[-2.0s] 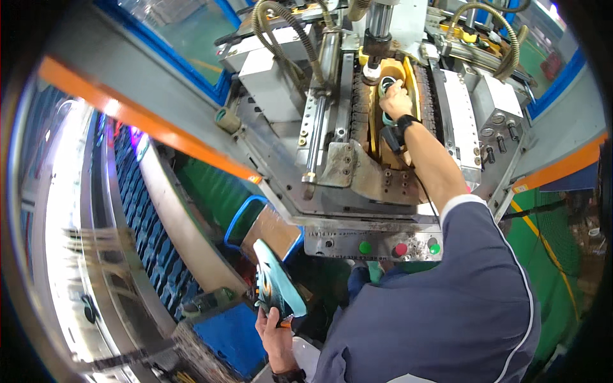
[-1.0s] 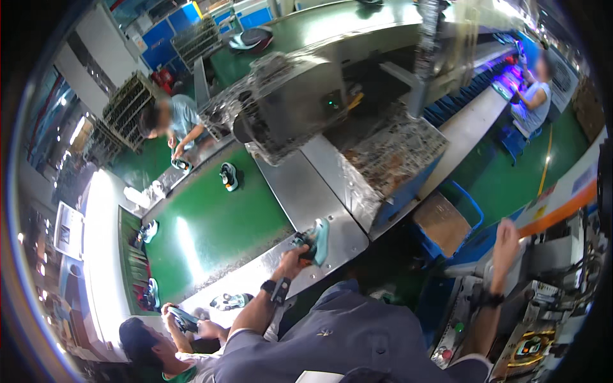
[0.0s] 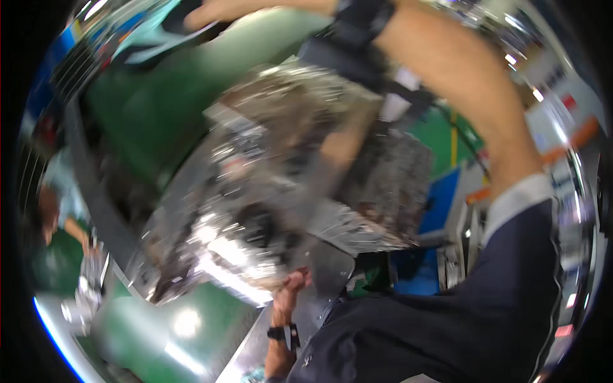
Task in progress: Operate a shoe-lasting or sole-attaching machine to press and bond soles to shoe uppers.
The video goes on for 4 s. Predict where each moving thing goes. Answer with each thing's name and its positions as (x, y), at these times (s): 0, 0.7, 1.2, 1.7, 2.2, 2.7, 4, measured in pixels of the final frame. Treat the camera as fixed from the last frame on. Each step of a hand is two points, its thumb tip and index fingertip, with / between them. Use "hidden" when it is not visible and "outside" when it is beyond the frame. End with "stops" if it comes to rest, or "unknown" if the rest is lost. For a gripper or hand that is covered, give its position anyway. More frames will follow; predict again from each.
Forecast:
black and turquoise sneaker: (163, 29) (502, 272) (505, 330) (499, 365) (513, 320) (493, 282) hidden
black and turquoise sneaker: hidden hidden (531, 327) (509, 293) (515, 286) (523, 266) (242, 321)
left hand: (295, 273)/(299, 271) (500, 264)/(503, 267) (517, 321)/(514, 312) (502, 297)/(501, 292) (507, 283)/(505, 283) (495, 261)/(487, 254) (239, 306)/(233, 304)
right hand: (194, 14)/outside (514, 280)/(534, 263) (507, 337)/(509, 337) (499, 371)/(500, 373) (524, 317)/(523, 322) (505, 279)/(507, 282) (498, 151)/(501, 142)

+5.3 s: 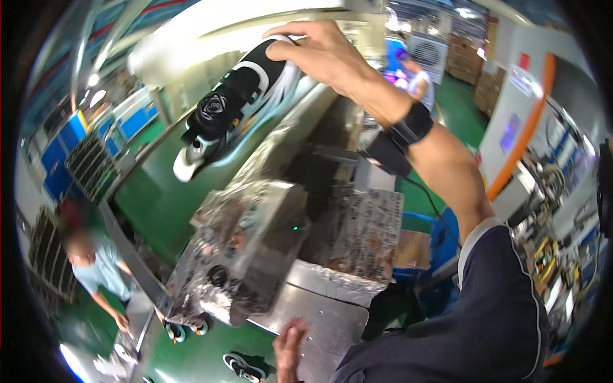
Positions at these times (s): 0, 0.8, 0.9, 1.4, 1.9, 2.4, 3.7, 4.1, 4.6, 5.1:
black and turquoise sneaker: (239, 105) (524, 270) (530, 280) (540, 295) (536, 285) (526, 286) (469, 290) (510, 304) (543, 352) (557, 334)
left hand: (292, 332)/(292, 323) (522, 260)/(526, 268) (528, 270)/(532, 279) (539, 288)/(538, 297) (536, 276)/(535, 283) (519, 290)/(515, 282) (466, 299)/(460, 280) (505, 304)/(505, 294) (545, 299)/(540, 293) (539, 288)/(536, 284)
right hand: (273, 56)/(271, 46) (549, 311)/(550, 306) unknown

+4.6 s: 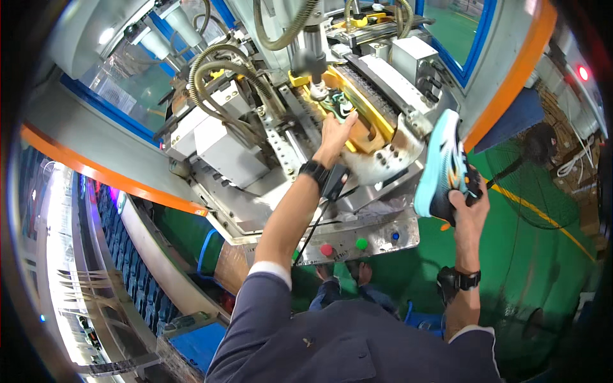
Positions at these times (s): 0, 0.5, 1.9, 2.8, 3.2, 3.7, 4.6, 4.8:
black and turquoise sneaker: (447, 170) (437, 100) (317, 121) hidden hidden hidden hidden hidden
black and turquoise sneaker: (336, 104) (330, 105) (292, 367) outside hidden hidden hidden hidden
black and turquoise sneaker: hidden hidden hidden hidden hidden outside (449, 134) (454, 134)
black and turquoise sneaker: hidden hidden hidden hidden hidden hidden (350, 90) (331, 96)
left hand: (355, 116)/(344, 115) (337, 111)/(332, 112) (301, 369)/(302, 363) outside outside outside (364, 101)/(357, 105) (347, 111)/(333, 112)
right hand: (454, 191)/(467, 169) (445, 104)/(450, 98) (302, 222)/(298, 220) unknown

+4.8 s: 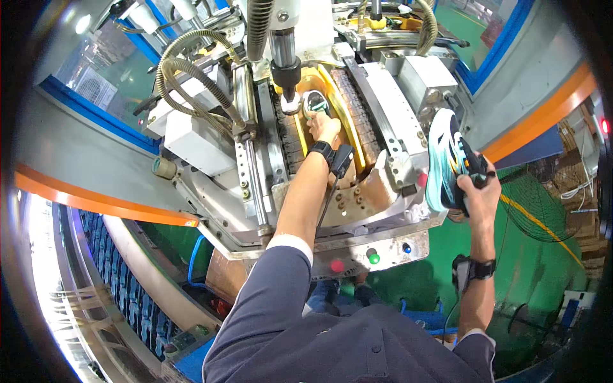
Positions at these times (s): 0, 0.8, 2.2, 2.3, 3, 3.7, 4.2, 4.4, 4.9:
black and turquoise sneaker: hidden hidden hidden hidden hidden (367, 233) (331, 126) (321, 114) (269, 192)
black and turquoise sneaker: (453, 163) (291, 127) hidden hidden hidden hidden hidden hidden hidden
black and turquoise sneaker: (317, 110) (225, 325) outside outside outside stops
black and turquoise sneaker: hidden hidden outside outside hidden (255, 326) (444, 209) (457, 201) (338, 118)
left hand: (333, 120)/(317, 120) (233, 343)/(228, 334) outside outside outside (268, 340)/(258, 315) (347, 131)/(334, 128) (336, 123)/(313, 117) (276, 213)/(277, 199)
right hand: (463, 176)/(474, 155) (291, 121)/(298, 108) unknown

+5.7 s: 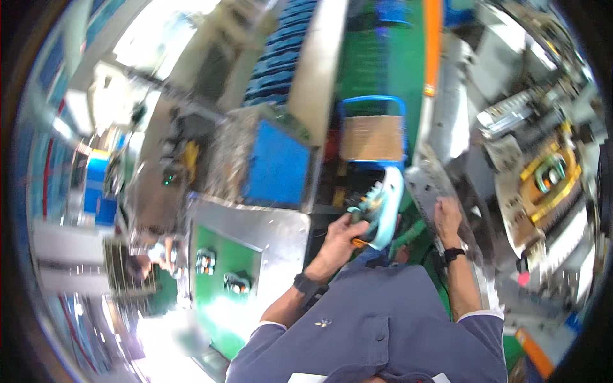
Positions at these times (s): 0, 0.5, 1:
black and turquoise sneaker: (377, 209) (263, 263) (228, 277)
left hand: (363, 224)/(367, 214) (281, 263)/(284, 262) (253, 273)/(244, 279)
right hand: (441, 204)/(441, 200) (412, 149)/(411, 143) (109, 148)/(102, 157)

